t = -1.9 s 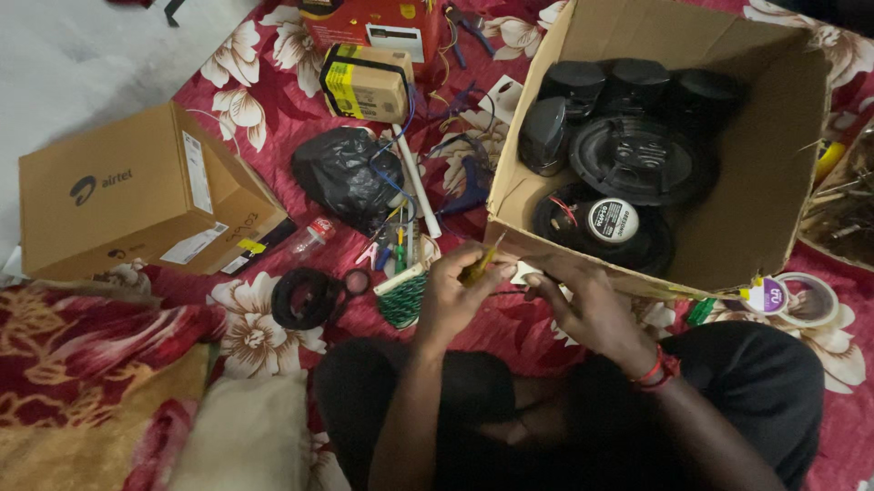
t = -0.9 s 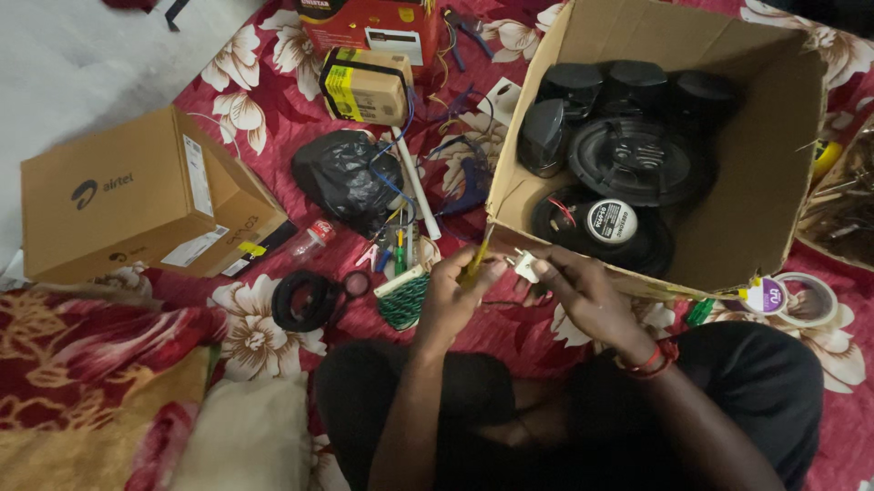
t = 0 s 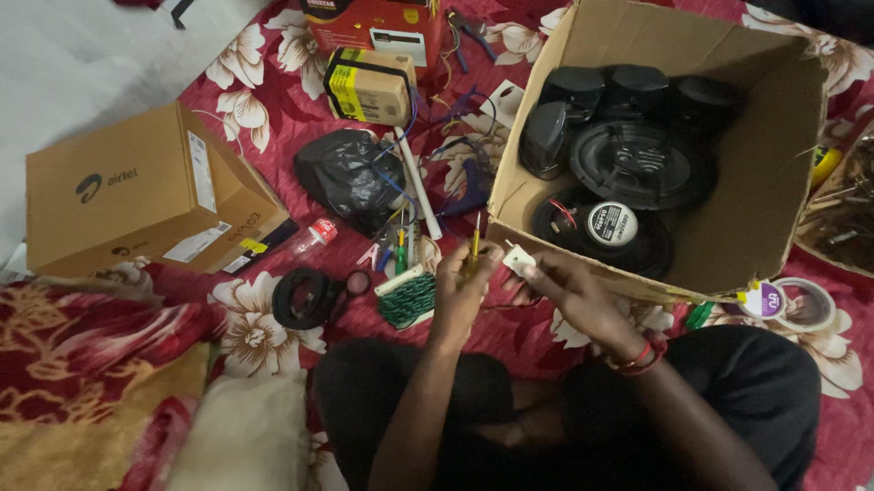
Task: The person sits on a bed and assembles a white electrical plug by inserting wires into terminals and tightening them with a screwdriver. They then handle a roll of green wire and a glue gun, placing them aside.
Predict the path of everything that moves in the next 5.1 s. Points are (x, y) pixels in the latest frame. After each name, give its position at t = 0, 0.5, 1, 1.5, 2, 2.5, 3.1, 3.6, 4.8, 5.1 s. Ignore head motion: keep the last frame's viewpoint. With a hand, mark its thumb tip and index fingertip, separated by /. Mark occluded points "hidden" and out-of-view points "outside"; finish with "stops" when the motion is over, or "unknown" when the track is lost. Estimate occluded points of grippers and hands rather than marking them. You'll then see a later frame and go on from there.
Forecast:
white electrical plug: (519, 259) (510, 263) (502, 254) (509, 249) (547, 223) (731, 216) (540, 278) (540, 261) (532, 282) (543, 271)
yellow screwdriver: (474, 250) (482, 248) (472, 246) (475, 276) (478, 306) stops
roll of green wire on a white holder: (406, 297) (406, 297) (406, 297) (406, 297) (423, 291) (447, 263) (373, 232) (394, 225) (564, 313) (565, 311)
left hand: (498, 254)/(500, 251) (503, 262)/(511, 257) (496, 259)/(496, 245) (480, 316)/(481, 304) (406, 311)/(405, 260) (436, 280)/(424, 231) (414, 232)/(359, 210) (394, 246)/(395, 214) (504, 320)/(500, 281) (523, 316)/(506, 263)
right hand: (526, 272)/(511, 274) (528, 262)/(506, 278) (514, 273)/(505, 263) (516, 268)/(521, 251) (542, 248)/(552, 217) (692, 231)/(713, 202) (529, 295)/(521, 284) (531, 266)/(522, 252) (542, 332)/(531, 267) (544, 334)/(531, 254)

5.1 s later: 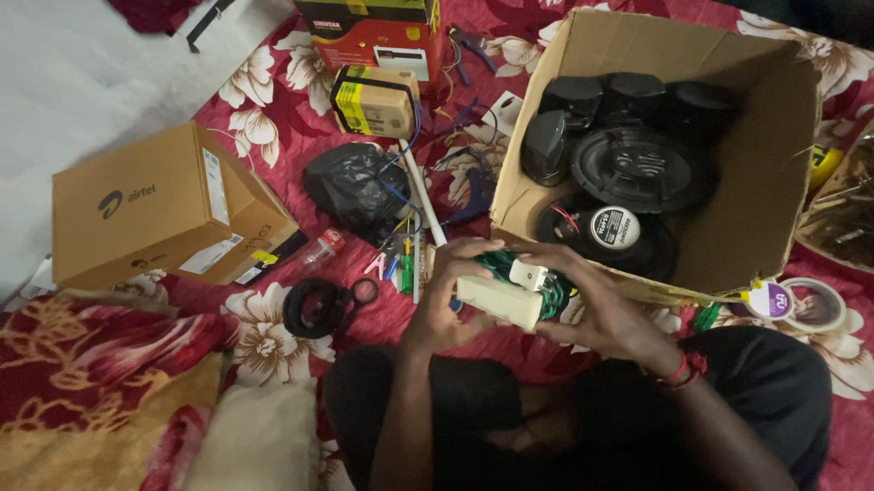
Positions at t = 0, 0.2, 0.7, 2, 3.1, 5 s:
roll of green wire on a white holder: (512, 289) (511, 290) (518, 281) (498, 304) (729, 212) hidden
left hand: (512, 320)/(492, 268) (508, 331)/(503, 269) (487, 299)/(490, 290) (482, 337)/(453, 248) (698, 205)/(679, 147) (437, 221)/(433, 213)
right hand: (532, 337)/(516, 260) (534, 336)/(518, 254) (532, 330)/(537, 236) (540, 337)/(540, 253) (768, 192)/(712, 182) unknown

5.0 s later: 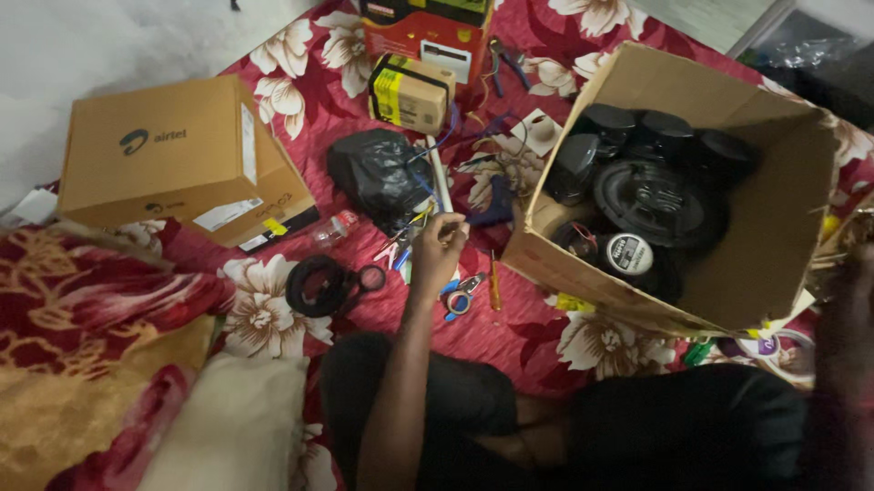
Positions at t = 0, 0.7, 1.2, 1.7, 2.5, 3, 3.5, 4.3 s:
blue glue gun: (496, 203) (496, 203) (464, 227) (460, 277) (467, 286) (477, 288) (444, 297) (289, 393)
left hand: (467, 227)/(464, 219) (479, 232)/(473, 206) (454, 243)/(445, 233) (434, 274)/(429, 255) (354, 220)/(344, 204) (461, 271)/(451, 267) (452, 310)/(450, 278) (287, 421)/(274, 359)

